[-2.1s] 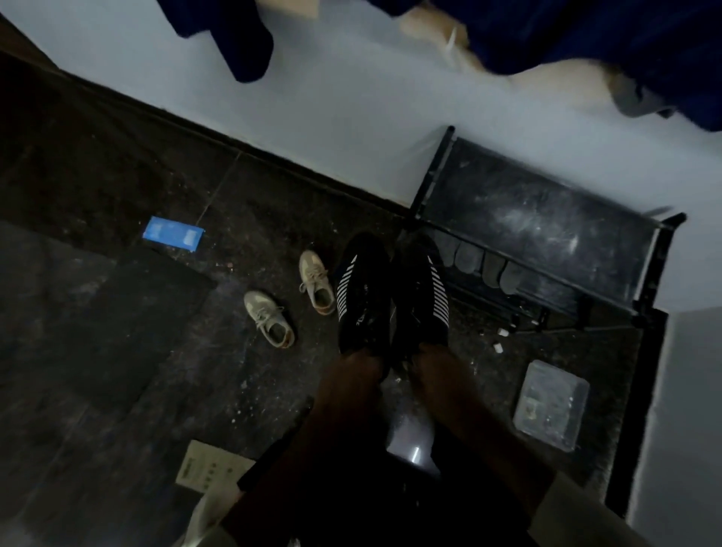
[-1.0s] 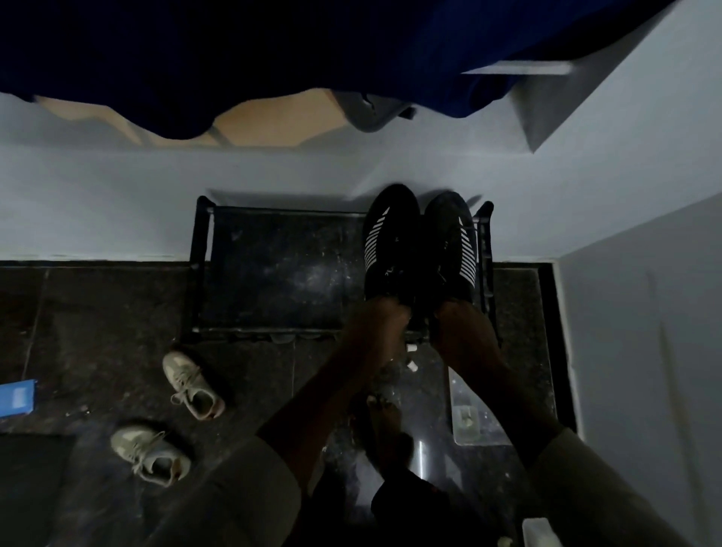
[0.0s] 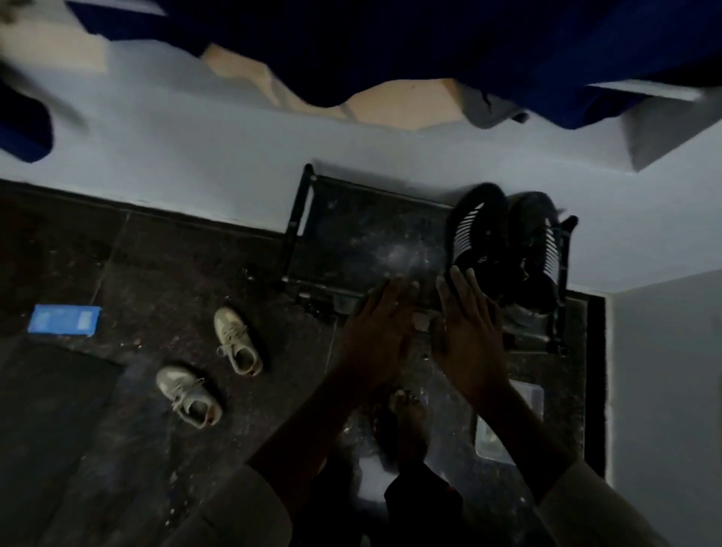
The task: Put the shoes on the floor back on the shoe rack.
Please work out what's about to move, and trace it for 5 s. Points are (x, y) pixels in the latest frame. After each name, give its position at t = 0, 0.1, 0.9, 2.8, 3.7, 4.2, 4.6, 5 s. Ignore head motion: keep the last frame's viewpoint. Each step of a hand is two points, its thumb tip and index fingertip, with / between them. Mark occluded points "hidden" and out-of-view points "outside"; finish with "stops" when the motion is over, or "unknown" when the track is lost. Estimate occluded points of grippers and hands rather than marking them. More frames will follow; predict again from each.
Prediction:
beige lace-up sneaker: (238, 342) (238, 342) (238, 342) hidden (260, 382) (230, 399) (171, 405) (117, 388)
beige lace-up sneaker: (188, 396) (188, 396) (188, 396) hidden (285, 365) (273, 371) (228, 369) (202, 340)
left hand: (410, 329)/(408, 287) (377, 333)/(373, 294) (196, 420)/(183, 404) unknown
right hand: (435, 316)/(444, 280) (399, 325)/(409, 284) (212, 409)/(205, 384) unknown

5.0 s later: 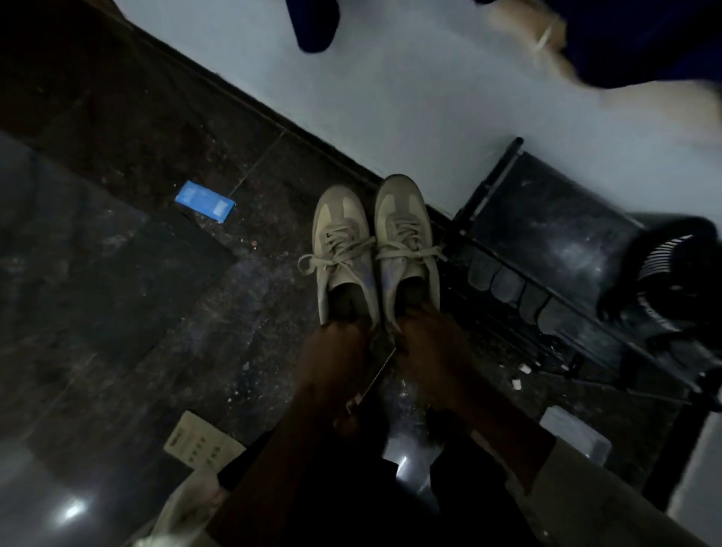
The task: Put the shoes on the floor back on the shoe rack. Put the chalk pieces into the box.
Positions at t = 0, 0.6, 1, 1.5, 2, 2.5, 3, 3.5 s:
beige lace-up sneaker: (344, 259) (552, 216) (574, 213) (572, 212) (555, 224) (555, 224) hidden hidden
beige lace-up sneaker: (406, 252) (607, 241) (620, 241) (620, 239) (599, 249) (599, 249) hidden hidden
left hand: (375, 338)/(368, 327) (536, 289)/(524, 285) (556, 281)/(549, 271) (541, 290)/(549, 265) (556, 360)/(583, 326) (529, 399)/(547, 379) (518, 383)/(531, 376) (522, 381)/(536, 370)
right hand: (400, 357)/(403, 340) (557, 302)/(564, 303) (570, 286)/(576, 284) (574, 286)/(584, 272) (578, 375)/(603, 352) (552, 415)/(570, 403) (515, 394)/(526, 382) (522, 387)/(526, 378)

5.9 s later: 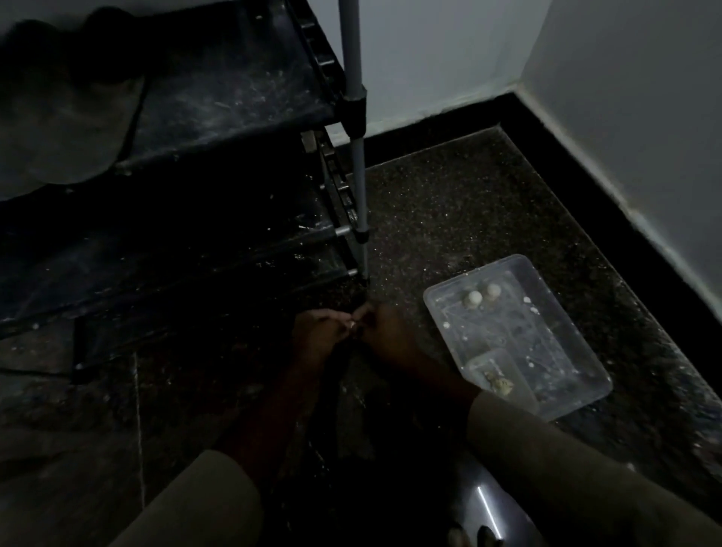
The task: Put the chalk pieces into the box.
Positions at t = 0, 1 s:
left hand: (343, 328)/(347, 324) (453, 316)/(460, 312)
right hand: (355, 328)/(354, 324) (494, 320)/(502, 326)

